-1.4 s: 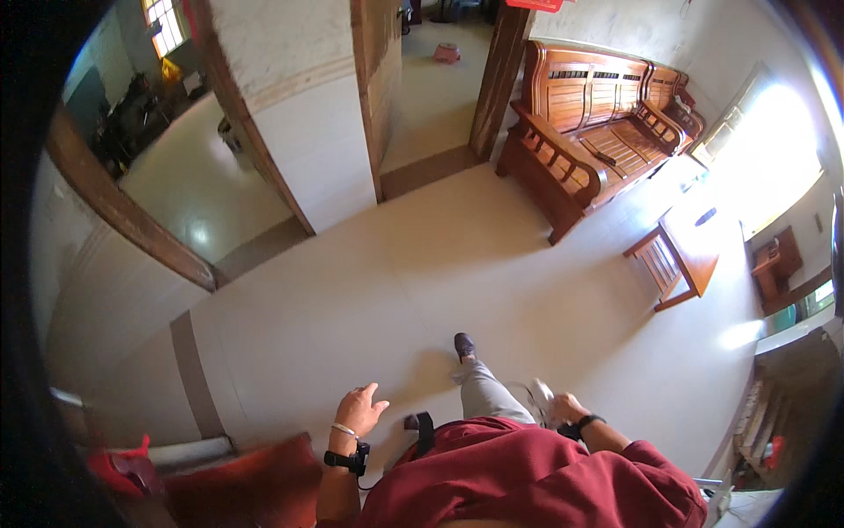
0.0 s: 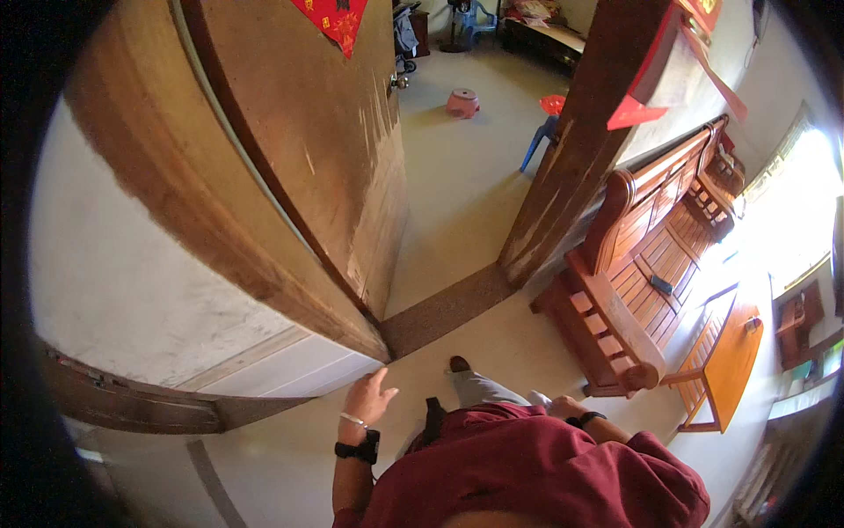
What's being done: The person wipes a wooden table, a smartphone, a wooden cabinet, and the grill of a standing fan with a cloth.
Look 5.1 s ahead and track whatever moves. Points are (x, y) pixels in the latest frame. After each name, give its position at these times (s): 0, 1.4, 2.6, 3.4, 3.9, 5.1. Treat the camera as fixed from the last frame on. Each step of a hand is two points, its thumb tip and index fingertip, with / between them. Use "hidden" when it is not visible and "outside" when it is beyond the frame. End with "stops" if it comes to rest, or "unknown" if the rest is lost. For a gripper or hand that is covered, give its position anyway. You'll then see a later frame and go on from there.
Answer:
white cloth: (539, 400) (480, 245) (532, 251) (526, 226) (522, 210) (532, 161)
wooden door with red decoration: (336, 145) (334, 117) (324, 117) (362, 170) hidden hidden
left hand: (396, 392)/(385, 371) (361, 218)/(344, 199) (412, 183)/(406, 172) (430, 167)/(425, 157) (473, 136)/(473, 129) (480, 130)/(478, 127)
right hand: (551, 416)/(556, 414) (491, 252)/(491, 251) (538, 260)/(541, 262) (534, 280)/(536, 284) (529, 217)/(525, 217) (543, 167)/(541, 170)

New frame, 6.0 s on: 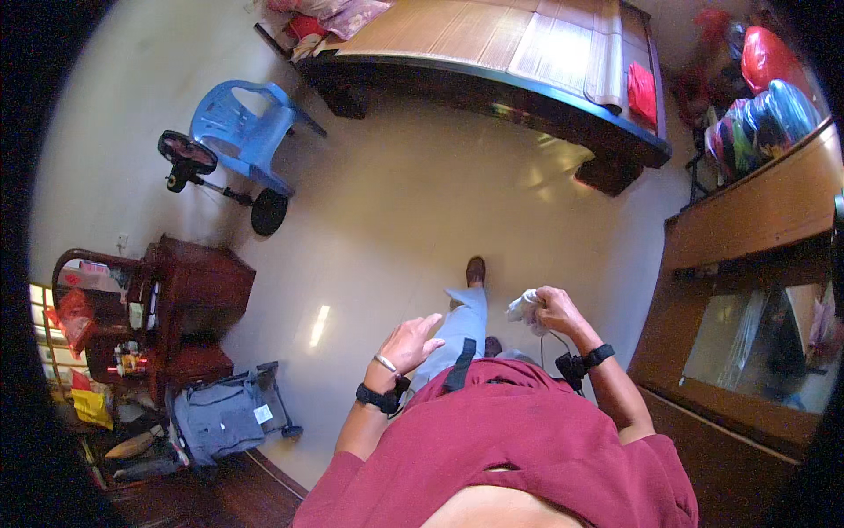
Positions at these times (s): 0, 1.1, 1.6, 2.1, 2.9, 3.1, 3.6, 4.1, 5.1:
white cloth: (525, 308) (412, 224) (393, 236) (397, 224) (391, 232) (385, 230) (400, 212) (515, 240) (487, 260)
flat red bag: (642, 95) (642, 95) (632, 145) (633, 168) (457, 117) stops
bamboo bed mat: (488, 29) (488, 29) (488, 29) (488, 29) (493, 64) (493, 63) (532, 29) (463, 26) (463, 26)
left hand: (442, 342)/(438, 317) (409, 224)/(411, 214) (386, 242)/(389, 233) (392, 230)/(396, 220) (384, 233)/(388, 222) (377, 230)/(381, 221) (395, 215)/(398, 208) (516, 249)/(506, 235) (476, 263)/(475, 270)
right hand: (533, 312)/(528, 306) (560, 224)/(560, 215) (576, 251)/(614, 235) (602, 241)/(611, 234) (489, 220)/(493, 215) (494, 218)/(498, 217) (547, 230)/(549, 234) (622, 291)/(624, 290) (566, 171)/(561, 166)

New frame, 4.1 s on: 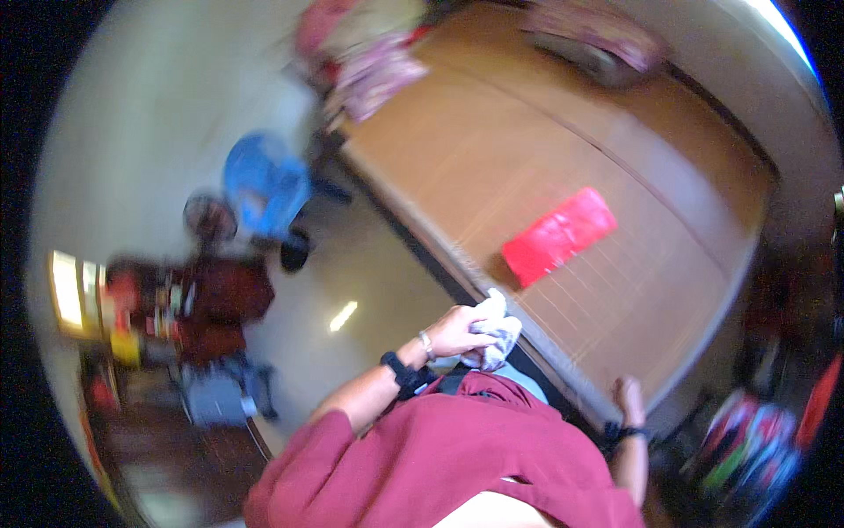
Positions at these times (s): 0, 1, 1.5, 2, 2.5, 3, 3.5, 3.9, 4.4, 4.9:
white cloth: (494, 330) (474, 327) (447, 324) (436, 321) (462, 261) (443, 228) (436, 211) (431, 190) (417, 189) (457, 161)
blue plastic armchair: (268, 182) (268, 182) (268, 182) (268, 182) (268, 182) (268, 182) (268, 182) (268, 182) (268, 182) (342, 174)
black standing fan: (211, 218) (211, 218) (211, 218) (211, 218) (211, 218) (211, 218) (300, 250) (304, 254) (307, 259) (321, 281)
left hand: (489, 340)/(491, 321) (463, 327)/(464, 329) (455, 349)/(443, 342) (412, 373)/(414, 367) (338, 330)/(345, 328) (313, 301)/(320, 304) (310, 277)/(310, 286) (298, 280)/(299, 285) (291, 298)/(281, 286) (329, 363)/(329, 359)
right hand: (610, 383)/(613, 382) (610, 252)/(608, 244) (466, 314)/(462, 316) (423, 306)/(426, 312) (457, 248)/(455, 252) (434, 213)/(437, 216) (425, 198)/(429, 202) (419, 180)/(423, 181) (404, 179)/(408, 181) (448, 170)/(450, 155)

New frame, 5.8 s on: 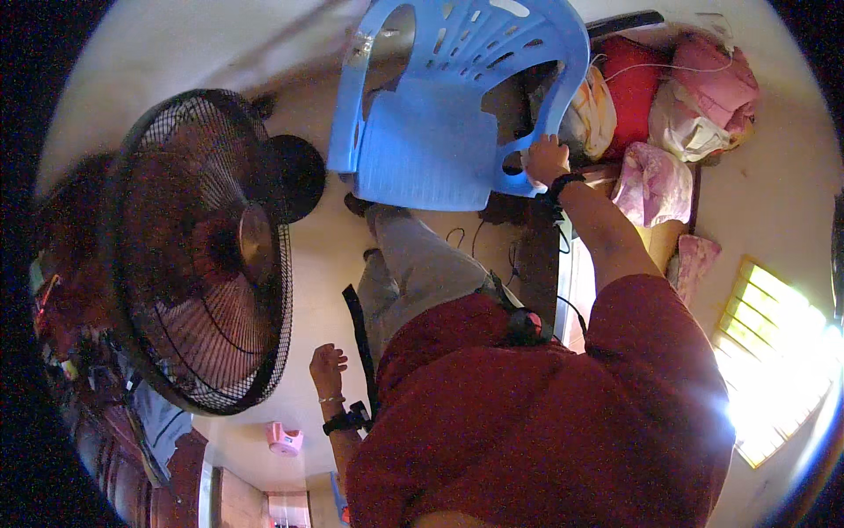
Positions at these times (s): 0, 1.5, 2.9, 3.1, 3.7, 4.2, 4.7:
white cloth: (530, 164) (201, 299) (127, 139) (196, 103) (288, 165) (307, 316) (385, 246)
blue plastic armchair: (448, 112) (486, 60) stops
black standing fan: (204, 251) (251, 165) (198, 237) (208, 258) (204, 247) (162, 247) (270, 395)
left hand: (333, 350)/(333, 346) (299, 305)/(222, 357) (264, 348)/(205, 388) (276, 370)/(226, 404) (269, 383)/(228, 415) (220, 361)/(166, 407) (361, 312)/(304, 281)
right hand: (526, 160)/(539, 152) (275, 357)/(245, 376) (102, 137)/(99, 118) (165, 97)/(162, 85) (302, 189)/(301, 177) (300, 307)/(299, 310) (394, 229)/(396, 243)

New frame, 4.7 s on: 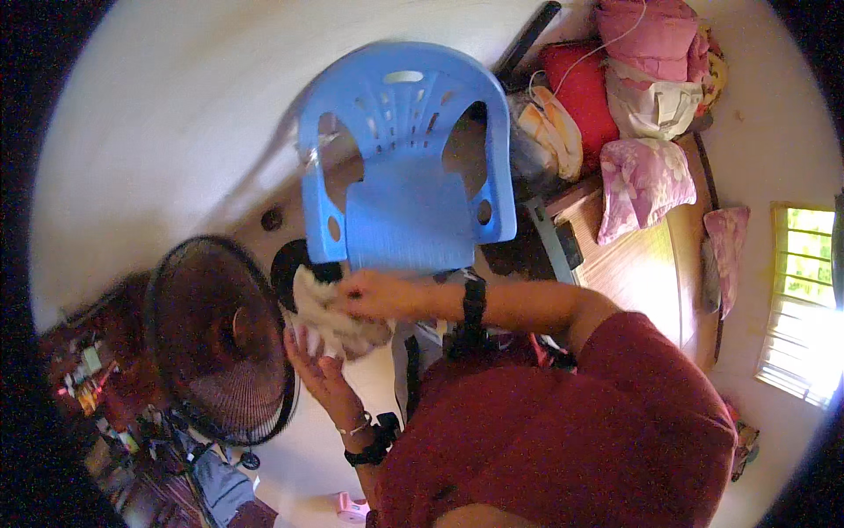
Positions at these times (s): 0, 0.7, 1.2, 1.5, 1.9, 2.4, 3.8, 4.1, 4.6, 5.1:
white cloth: (335, 317) (439, 333) (441, 346) (444, 341) (428, 338) (433, 340) (436, 335) (432, 328) (441, 331) (485, 334)
blue plastic armchair: (406, 178) (406, 178) (391, 197) (388, 196) (391, 195) (389, 194) (387, 193) (387, 193) (392, 199) (448, 181)
left hand: (319, 356)/(292, 338) (433, 330)/(422, 319) (436, 340)/(421, 331) (441, 339)/(426, 328) (427, 335)/(412, 323) (429, 337)/(416, 328) (432, 332)/(420, 321) (429, 326)/(415, 316) (438, 331)/(424, 320) (486, 339)/(468, 331)
right hand: (333, 305)/(343, 315) (515, 138)/(517, 143) (477, 223)/(498, 185) (475, 224)/(497, 186) (477, 227)/(500, 186) (479, 226)/(502, 184) (478, 224)/(500, 183) (479, 223)/(501, 183) (487, 221)/(510, 182) (533, 179)/(557, 149)

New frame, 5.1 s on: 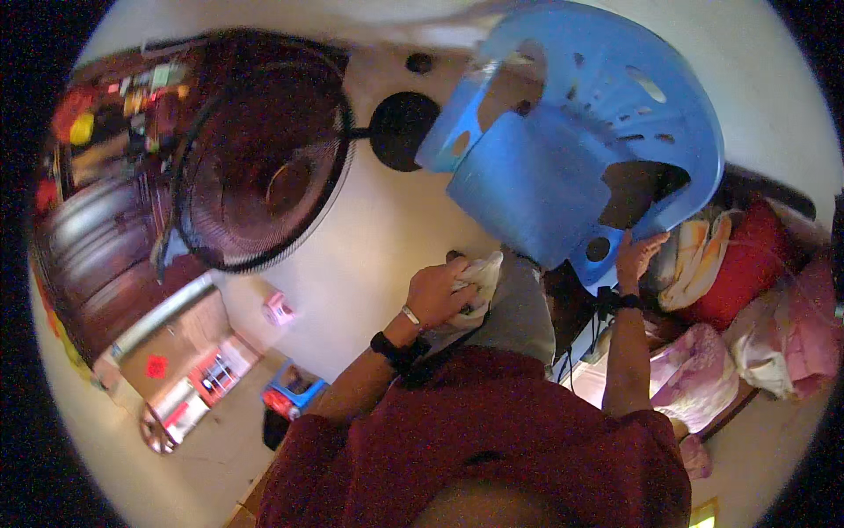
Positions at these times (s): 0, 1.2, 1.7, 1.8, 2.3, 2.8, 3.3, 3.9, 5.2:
white cloth: (477, 284) (615, 178) (621, 171) (584, 181) (546, 204) (546, 306) (503, 273) (496, 287) (479, 252)
blue plastic armchair: (574, 152) (673, 151) stops
left hand: (475, 288)/(468, 265) (540, 349)/(549, 339) (605, 327)/(612, 309) (605, 325)/(611, 307) (589, 311)/(591, 291) (618, 362)/(620, 344) (522, 312)/(509, 301) (503, 292)/(488, 287) (509, 295)/(499, 297)
right hand: (628, 227)/(666, 232) (607, 190)/(609, 171) (616, 184)/(611, 163) (581, 195)/(582, 176) (546, 216)/(542, 194) (553, 304)/(528, 289) (513, 267)/(494, 269) (512, 274)/(500, 274) (475, 242)/(473, 243)

